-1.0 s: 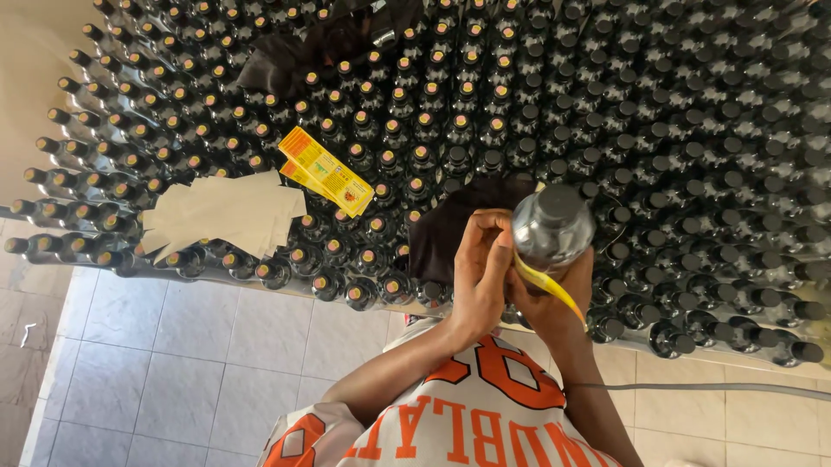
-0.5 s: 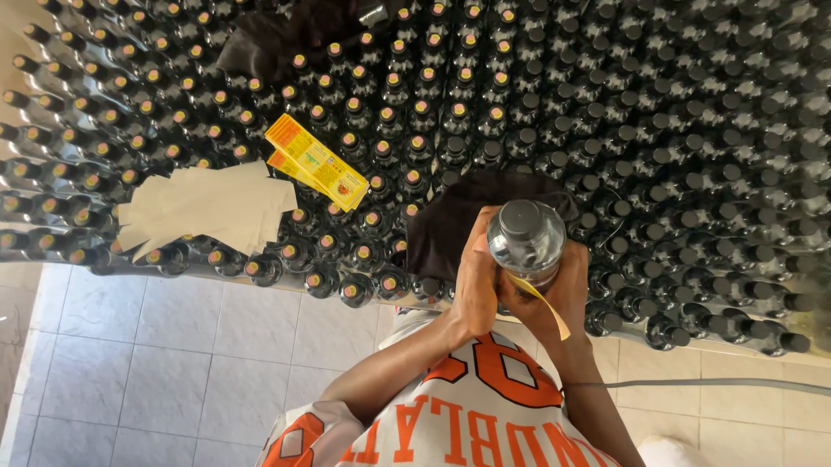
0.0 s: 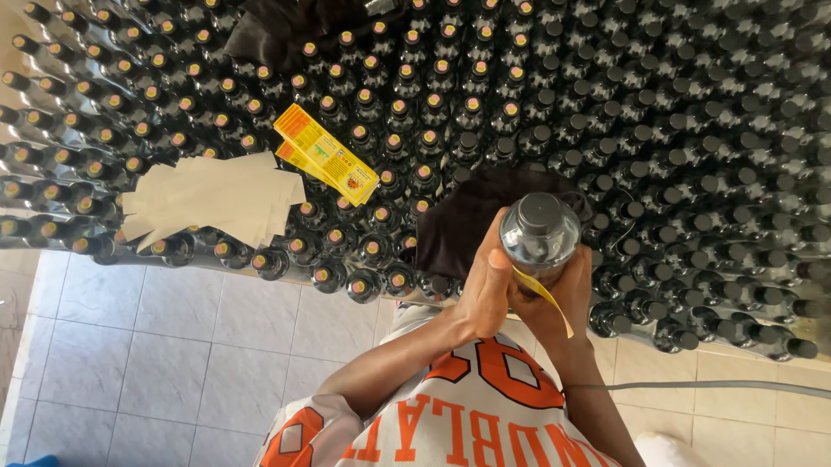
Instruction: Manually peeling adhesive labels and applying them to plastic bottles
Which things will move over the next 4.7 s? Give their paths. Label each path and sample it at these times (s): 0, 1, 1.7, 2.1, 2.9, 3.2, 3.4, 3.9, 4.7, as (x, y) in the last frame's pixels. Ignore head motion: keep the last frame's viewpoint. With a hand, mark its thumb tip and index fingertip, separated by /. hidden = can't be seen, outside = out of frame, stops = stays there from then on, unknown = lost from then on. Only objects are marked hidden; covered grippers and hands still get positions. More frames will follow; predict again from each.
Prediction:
clear plastic bottle with black cap: (540, 239) (534, 239) (509, 217) (499, 215) (506, 216) (511, 217) (502, 219) (511, 215) (515, 211)
yellow and orange adhesive label: (536, 288) (541, 286) (522, 242) (516, 248) (519, 242) (523, 242) (518, 237) (526, 232) (530, 225)
left hand: (494, 252)/(539, 215) (514, 258)/(527, 184) (517, 265)/(494, 187) (516, 245)/(491, 190) (521, 251)/(490, 194) (533, 247)/(502, 190) (517, 231)/(504, 188) (529, 243)/(511, 201) (543, 237)/(525, 206)
right hand: (506, 273)/(562, 245) (486, 293)/(520, 253) (501, 286)/(514, 253) (492, 283)/(521, 246) (509, 268)/(554, 238) (517, 261)/(559, 237) (515, 259)/(553, 239) (528, 252)/(564, 236) (534, 252)/(568, 239)

